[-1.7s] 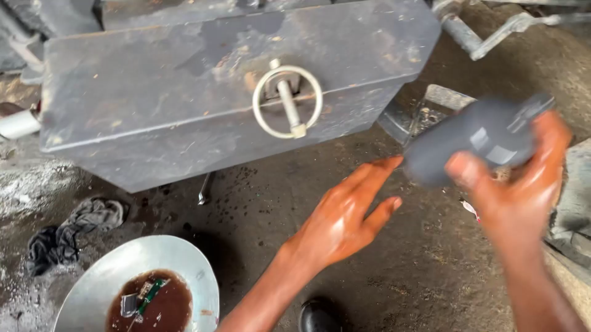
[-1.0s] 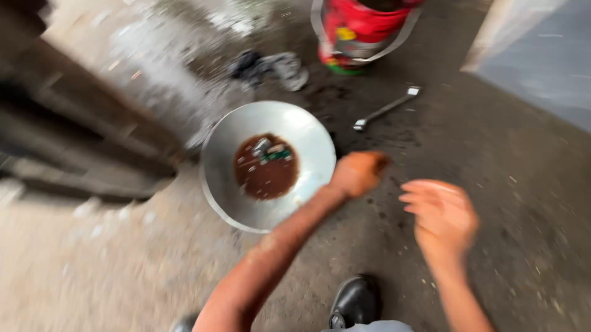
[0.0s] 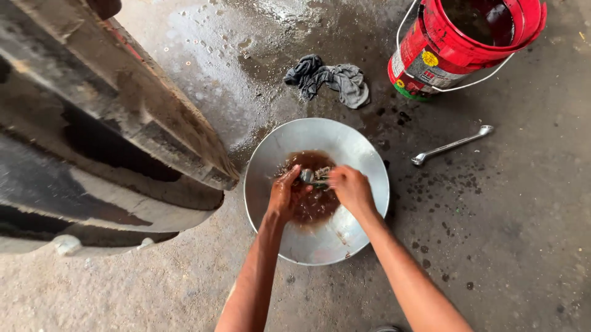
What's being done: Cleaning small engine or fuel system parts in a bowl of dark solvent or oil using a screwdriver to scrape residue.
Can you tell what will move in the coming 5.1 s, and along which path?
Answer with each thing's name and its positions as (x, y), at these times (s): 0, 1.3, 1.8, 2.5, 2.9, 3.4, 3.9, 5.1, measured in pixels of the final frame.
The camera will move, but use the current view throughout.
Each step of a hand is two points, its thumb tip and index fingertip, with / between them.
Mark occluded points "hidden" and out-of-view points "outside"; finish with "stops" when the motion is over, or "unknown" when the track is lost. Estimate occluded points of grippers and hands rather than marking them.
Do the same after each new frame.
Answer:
small hollow metal cylinder: (307, 175) (364, 185) (380, 184) (312, 187) (311, 187) (312, 189) hidden (342, 194)
left hand: (296, 169)/(305, 170) (356, 190)/(362, 176) (373, 194)/(383, 168) (310, 176)/(313, 181) (306, 175)/(309, 186) (313, 188)/(324, 182) (350, 177)/(351, 178) (337, 170)/(337, 175)
right hand: (327, 183)/(324, 182) (371, 172)/(361, 177) (380, 157)/(369, 172) (346, 174)/(344, 165) (352, 183)/(352, 175) (324, 195)/(322, 186) (348, 195)/(343, 185) (340, 193)/(334, 197)

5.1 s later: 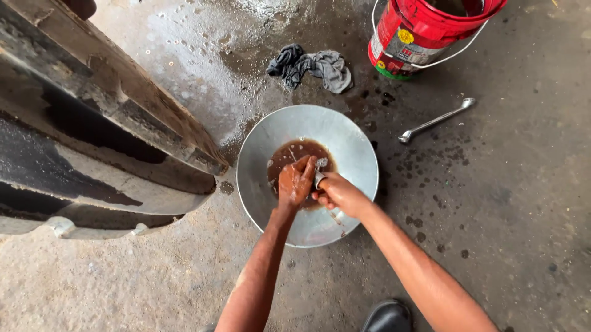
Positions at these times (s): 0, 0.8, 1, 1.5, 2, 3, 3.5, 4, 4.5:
small hollow metal cylinder: (319, 180) (311, 184) (296, 179) (291, 177) (308, 165) (287, 184) (296, 169) (303, 158) (307, 154)
green-handled screwdriver: (297, 176) (297, 176) (297, 176) (297, 176) (297, 176) (313, 176) (334, 139) (301, 151) (296, 165)
left hand: (312, 157)/(314, 163) (307, 162)/(309, 163) (294, 159)/(300, 167) (286, 165)/(294, 171) (301, 153)/(301, 154) (284, 159)/(295, 163) (297, 150)/(308, 156) (302, 144)/(311, 145) (303, 139)/(314, 144)
right hand: (318, 179)/(313, 183) (312, 190)/(313, 197) (319, 188)/(313, 189) (301, 174)/(294, 167) (308, 174)/(307, 150) (337, 182)/(329, 182) (338, 151)/(330, 150) (315, 168)/(315, 155) (316, 172)/(313, 156)

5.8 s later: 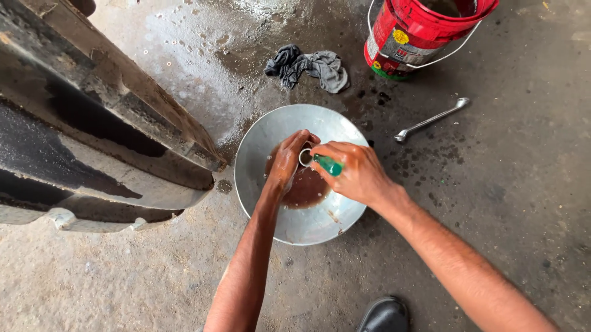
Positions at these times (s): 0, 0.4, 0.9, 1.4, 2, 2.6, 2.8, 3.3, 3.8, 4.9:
small hollow metal cylinder: (307, 157) (303, 153) (299, 151) (295, 146) (296, 145) (297, 148) (301, 144) (292, 150) (293, 148) (301, 151)
green-handled screwdriver: (325, 164) (318, 174) (322, 161) (315, 171) (330, 152) (328, 154) (344, 152) (331, 164) (329, 157) (324, 168)
left hand: (304, 132)/(317, 144) (297, 127)/(310, 133) (291, 126)/(303, 130) (289, 121)/(300, 124) (289, 121)/(301, 123) (292, 118)/(303, 123) (298, 117)/(305, 120) (282, 121)/(293, 127) (278, 120)/(290, 122) (291, 122)/(308, 131)
right hand: (315, 166)/(313, 154) (311, 165)/(311, 152) (310, 162)/(308, 150) (305, 162)/(303, 149) (306, 151)/(305, 149) (307, 156)/(306, 151) (317, 150)/(316, 155) (306, 159)/(305, 161) (305, 152)/(306, 159) (314, 174)/(306, 162)

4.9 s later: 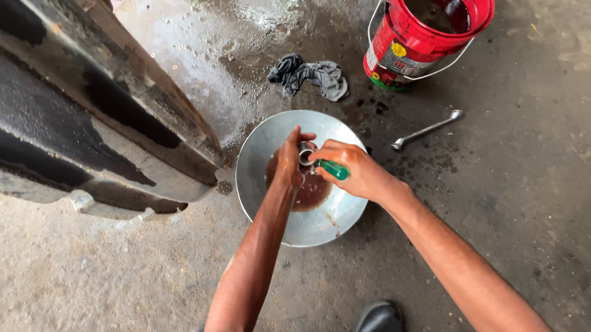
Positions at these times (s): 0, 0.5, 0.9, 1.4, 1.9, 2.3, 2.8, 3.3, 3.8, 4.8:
small hollow metal cylinder: (306, 155) (315, 145) (303, 154) (302, 153) (305, 153) (309, 155) (314, 147) (312, 144) (315, 146) (303, 146)
green-handled screwdriver: (331, 169) (344, 161) (335, 172) (338, 163) (340, 162) (334, 166) (339, 171) (339, 170) (339, 159) (336, 147)
left hand: (296, 126)/(313, 136) (314, 126)/(320, 128) (299, 119)/(308, 135) (296, 119)/(305, 139) (291, 116)/(303, 138) (299, 120)/(310, 143) (297, 125)/(307, 137) (302, 122)/(311, 134) (307, 120)/(316, 139) (296, 118)/(306, 135)
right hand: (320, 174)/(313, 163) (325, 168)/(321, 155) (321, 173)/(315, 160) (321, 170)/(315, 158) (318, 167)/(315, 156) (323, 170)/(319, 158) (324, 165)/(324, 149) (324, 163)/(323, 146) (327, 160)/(323, 147) (317, 153)/(314, 145)

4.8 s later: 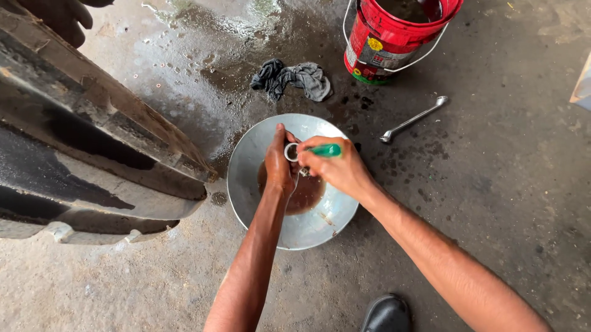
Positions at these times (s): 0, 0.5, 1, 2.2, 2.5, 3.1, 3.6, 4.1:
small hollow metal cylinder: (292, 152) (274, 161) (283, 185) (293, 183) (314, 172) (304, 173) (284, 187) (313, 167)
green-handled screwdriver: (321, 150) (358, 137) (295, 154) stops
left hand: (281, 125)/(294, 140) (259, 141)/(271, 152) (284, 180)/(287, 180) (292, 180)/(298, 188) (310, 173)/(314, 180) (299, 173)/(304, 167) (287, 187)/(285, 172) (316, 184)/(301, 152)
right hand: (304, 158)/(300, 151) (331, 145)/(329, 150) (321, 172)/(319, 172) (298, 176)/(295, 172) (315, 171)/(310, 163) (313, 176)/(312, 157) (296, 179)/(288, 180) (310, 168)/(310, 162)

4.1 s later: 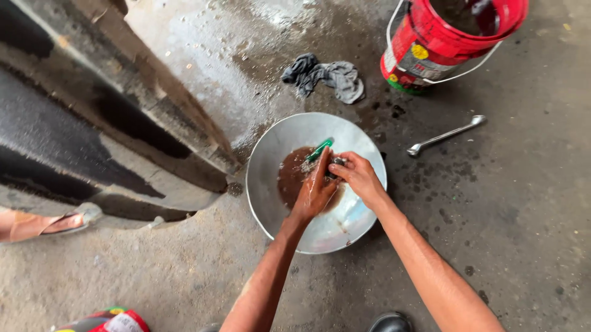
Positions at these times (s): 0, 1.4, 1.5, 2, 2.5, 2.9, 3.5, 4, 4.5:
small hollow metal cylinder: (336, 165) (392, 163) (387, 165) (383, 189) outside outside hidden hidden hidden
left hand: (337, 183)/(326, 148) (371, 158)/(379, 154) (365, 157)/(373, 154) (362, 169)/(366, 167) outside (578, 301)/(590, 301) (442, 208)/(440, 202) (289, 187)/(287, 176) (309, 176)/(308, 167)
right hand: (334, 166)/(333, 159) (406, 147)/(377, 157) (404, 148)/(379, 155) (375, 198)/(384, 183) outside outside (536, 294)/(537, 282) (338, 175)/(338, 172) (330, 178)/(330, 175)

